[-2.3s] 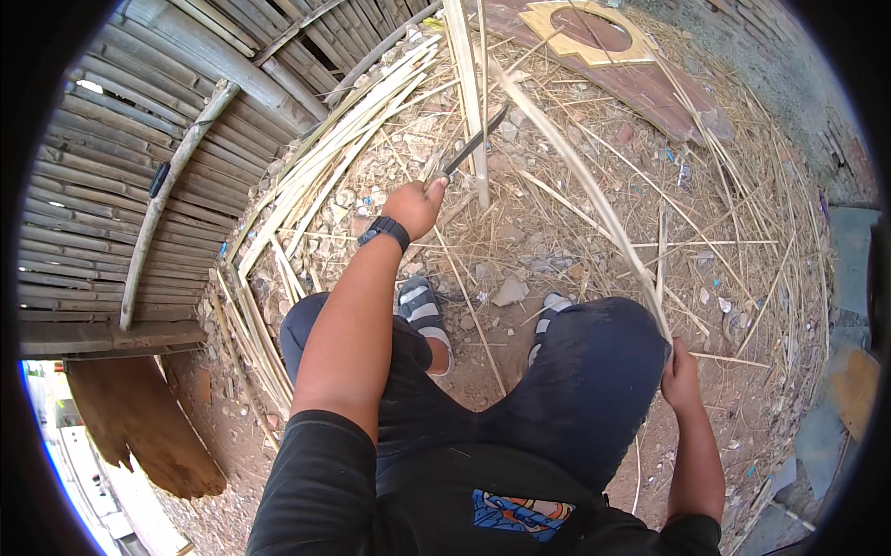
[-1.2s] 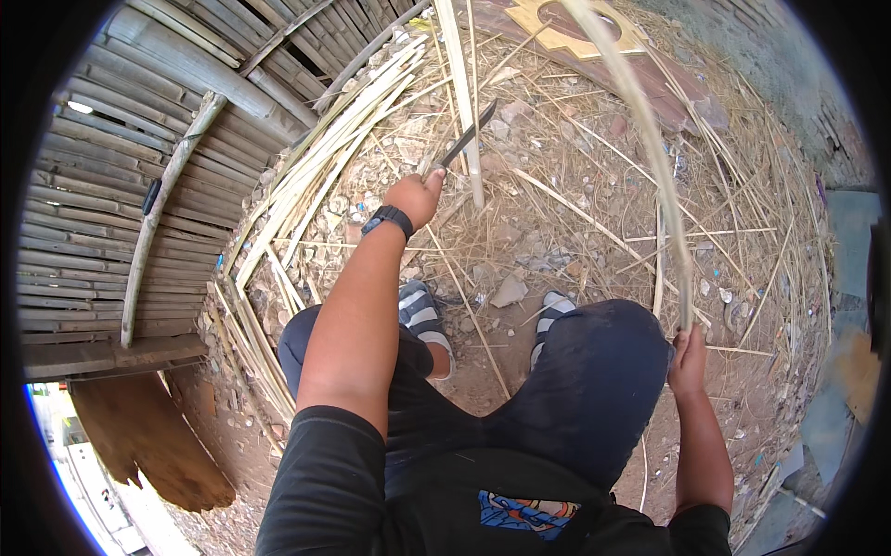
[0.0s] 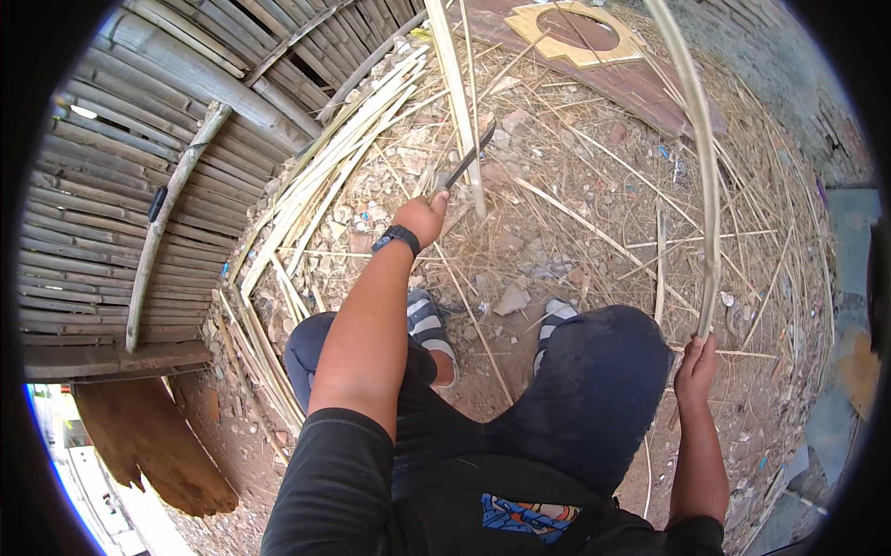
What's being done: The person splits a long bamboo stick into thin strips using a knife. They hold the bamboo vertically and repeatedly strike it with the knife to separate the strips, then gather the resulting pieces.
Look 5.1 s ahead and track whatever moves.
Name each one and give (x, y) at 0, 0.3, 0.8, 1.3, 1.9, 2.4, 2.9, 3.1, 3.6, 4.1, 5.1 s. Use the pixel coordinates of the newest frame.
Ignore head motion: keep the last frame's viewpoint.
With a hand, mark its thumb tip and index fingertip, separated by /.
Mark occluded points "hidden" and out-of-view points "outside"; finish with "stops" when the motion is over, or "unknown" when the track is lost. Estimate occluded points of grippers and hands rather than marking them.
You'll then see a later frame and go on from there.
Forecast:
knife with wooden handle: (461, 167) (459, 179) (462, 172) (464, 183) (459, 177) (467, 181) (472, 189) (474, 184) (471, 188) (472, 184) (472, 199)
weathered bamboo stick: (706, 153) (563, 233) (786, 206) (567, 231) (577, 183) (699, 181) (558, 236) (632, 163) (565, 240) (677, 160) (551, 243)
left hand: (446, 192)/(425, 213) (448, 198)/(429, 216) (449, 195)/(432, 212) (454, 201)/(434, 221) (449, 201)/(429, 223) (455, 207)/(436, 225) (459, 213)/(440, 226) (461, 211)/(443, 226) (458, 210)/(440, 225) (460, 211)/(442, 227) (462, 218)/(448, 242)
right hand: (691, 339)/(688, 343) (635, 377)/(638, 367) (730, 321)/(716, 323) (639, 365)/(645, 357) (649, 341)/(649, 335) (689, 311)/(682, 318) (629, 351)/(632, 347) (665, 316)/(660, 321) (631, 343)/(632, 346) (665, 309)/(663, 311) (625, 334)/(626, 341)

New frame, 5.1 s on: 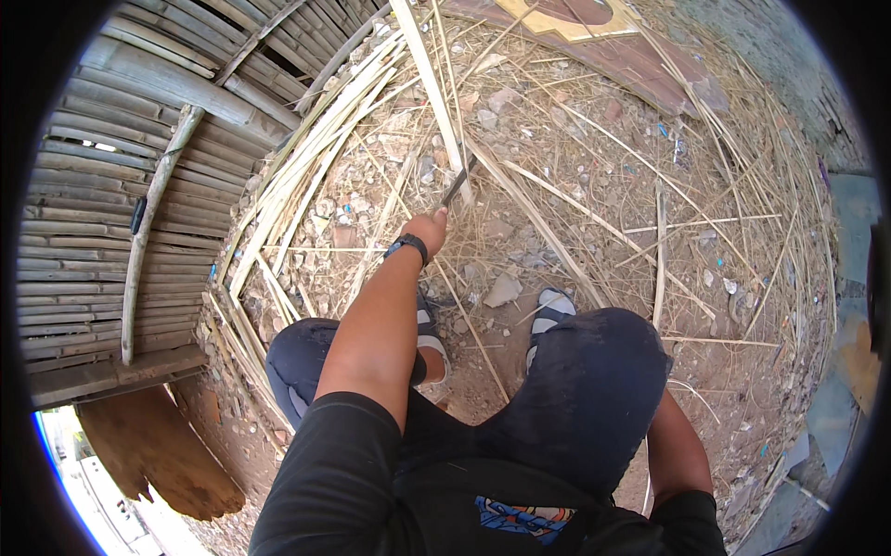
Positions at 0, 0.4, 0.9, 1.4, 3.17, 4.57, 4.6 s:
knife with wooden handle: (455, 186) (455, 185) (456, 192) (457, 192) (528, 102) (610, 268) (611, 270)
weathered bamboo stick: (543, 229) (685, 159) (539, 231) (545, 230) (660, 215) stops
left hand: (445, 207)/(432, 232) (443, 209)/(428, 234) (444, 213)/(434, 250) (448, 215)/(435, 249) (542, 158)/(567, 174) (519, 221)/(504, 210) (520, 218)/(505, 207)
right hand: (622, 326)/(624, 332) (669, 300)/(664, 306) (623, 329)/(625, 333) (623, 330)/(626, 332) (600, 149)/(555, 187) (606, 318)/(612, 318) (604, 318)/(610, 319)

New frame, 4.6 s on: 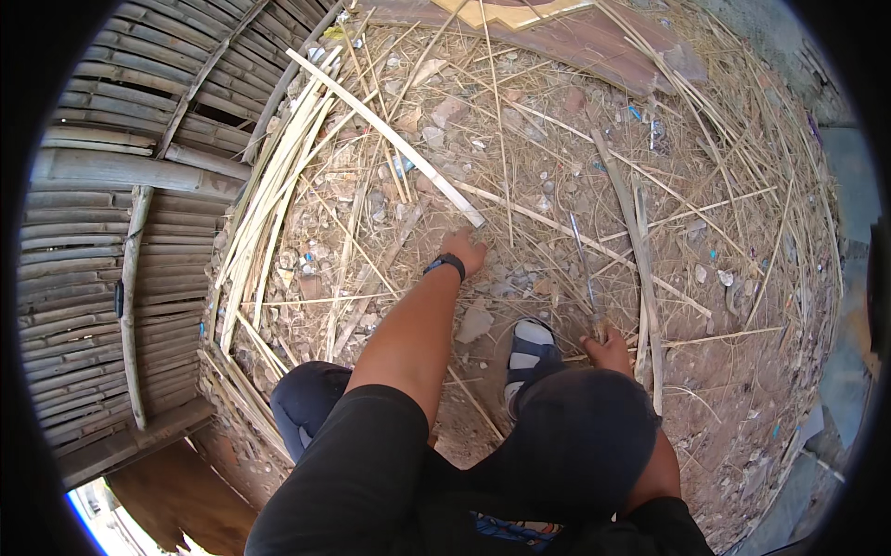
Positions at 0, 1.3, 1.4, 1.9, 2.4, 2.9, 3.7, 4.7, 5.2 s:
knife with wooden handle: (589, 285) (557, 285) (557, 284) (562, 217) (418, 180) (423, 143) hidden hidden outside
wide pale bamboo slat: (390, 135) (361, 151) (353, 150) (304, 193) (300, 213) (306, 205) (299, 195) (389, 14) outside
thin bamboo strip: (500, 118) (500, 118) (500, 118) (500, 118) (500, 118) (500, 153) (805, 74) hidden hidden
left hand: (483, 242)/(466, 230) (423, 239)/(416, 240) (411, 246)/(410, 245) (324, 267)/(330, 267) (328, 305)/(339, 298) (315, 282)/(327, 274) (328, 284)/(341, 272) (429, 344)/(426, 305) (449, 328)/(450, 301)
right hand: (584, 339)/(592, 336) (566, 343)/(580, 335) (565, 340)/(578, 331) (608, 286)/(623, 262) (392, 230)/(402, 221) (404, 245)/(422, 238) unknown

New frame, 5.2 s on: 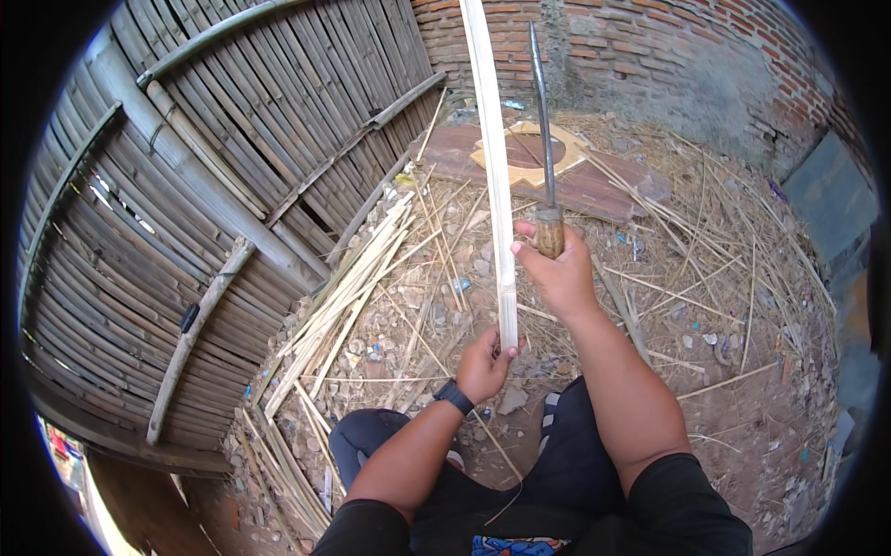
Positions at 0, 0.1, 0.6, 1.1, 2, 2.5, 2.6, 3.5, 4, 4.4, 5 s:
knife with wooden handle: (546, 150) (549, 150) (545, 142) (523, 151) (477, 262) (386, 322) (378, 331) (426, 340) (433, 337) (489, 376) (472, 423)
wide pale bamboo slat: (497, 167) (501, 166) (483, 148) (476, 88) (305, 300) (310, 315) (309, 320) (329, 319) stops
left hand: (513, 348)/(513, 332) (513, 349)/(514, 334) (527, 351)/(526, 337) (394, 183)/(386, 161) (187, 291)/(242, 247) (202, 312)/(245, 293) (201, 321)/(246, 300) (201, 316)/(249, 299) (195, 316)/(241, 294) stops
right hand: (517, 246)/(524, 228) (518, 247)/(524, 233) (516, 251)/(525, 240) (524, 260)/(528, 245) (518, 311)/(528, 296) (414, 369)/(431, 355) (410, 387)/(425, 374) (445, 392)/(450, 379) (462, 385)/(467, 368) (493, 435)/(501, 427) (480, 465)/(488, 463)

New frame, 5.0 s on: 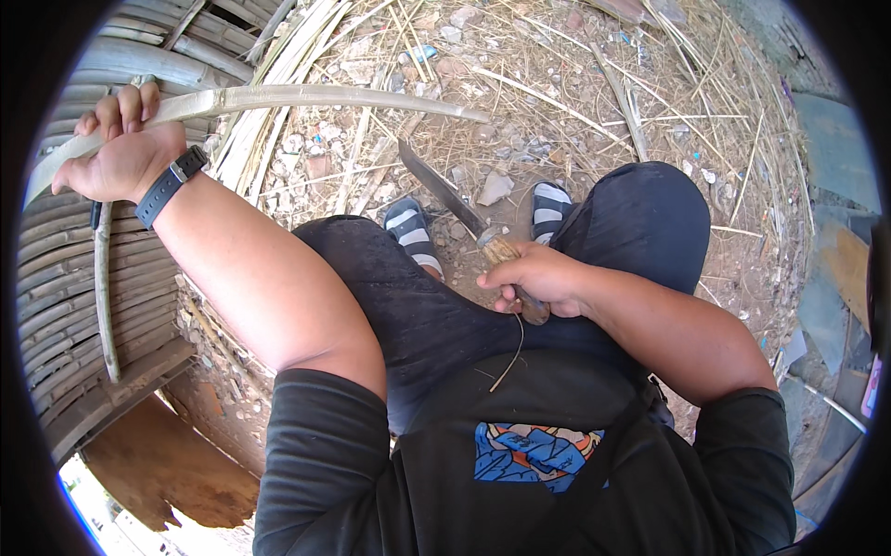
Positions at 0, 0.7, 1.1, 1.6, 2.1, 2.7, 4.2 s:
knife with wooden handle: (466, 218) (546, 130) (398, 54) (342, 115) (328, 120) (364, 132) (427, 136)
wide pale bamboo slat: (251, 97) (239, 98) (222, 92) (212, 110) (221, 103) (231, 97) (236, 105)
right hand: (484, 280)/(490, 275) (524, 200)/(534, 202) (417, 165)/(432, 153) (403, 182)/(406, 166) (402, 193)/(407, 175) (416, 193)/(420, 175) (445, 187)/(452, 176)

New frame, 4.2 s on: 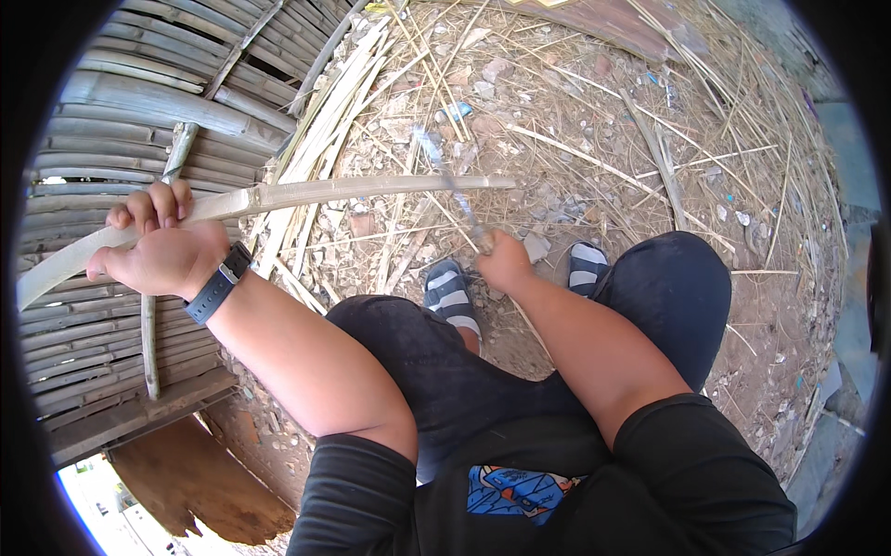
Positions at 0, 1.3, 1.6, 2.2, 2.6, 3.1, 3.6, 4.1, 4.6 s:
knife with wooden handle: (461, 203) (357, 198) (377, 212) (329, 180) (342, 170) (407, 168) (477, 181) (482, 184) (456, 197)
wide pale bamboo slat: (271, 196) (250, 202) (252, 210) (249, 200) (251, 198) (254, 199) (263, 193) stops
left hand: (86, 273)/(127, 213) (91, 284)/(130, 216) (100, 286)/(136, 225) (89, 286)/(130, 225) (86, 297)/(126, 245) (86, 297)/(128, 241) (79, 290)/(123, 227) (86, 280)/(129, 219) (88, 277)/(128, 214)
right hand: (479, 254)/(486, 242) (411, 267)/(419, 247) (426, 277)/(428, 258) (409, 259)/(415, 241) (426, 252)/(423, 230) (428, 247)/(433, 230) (467, 244)/(472, 241) (471, 245)/(479, 238) (454, 245)/(464, 240)

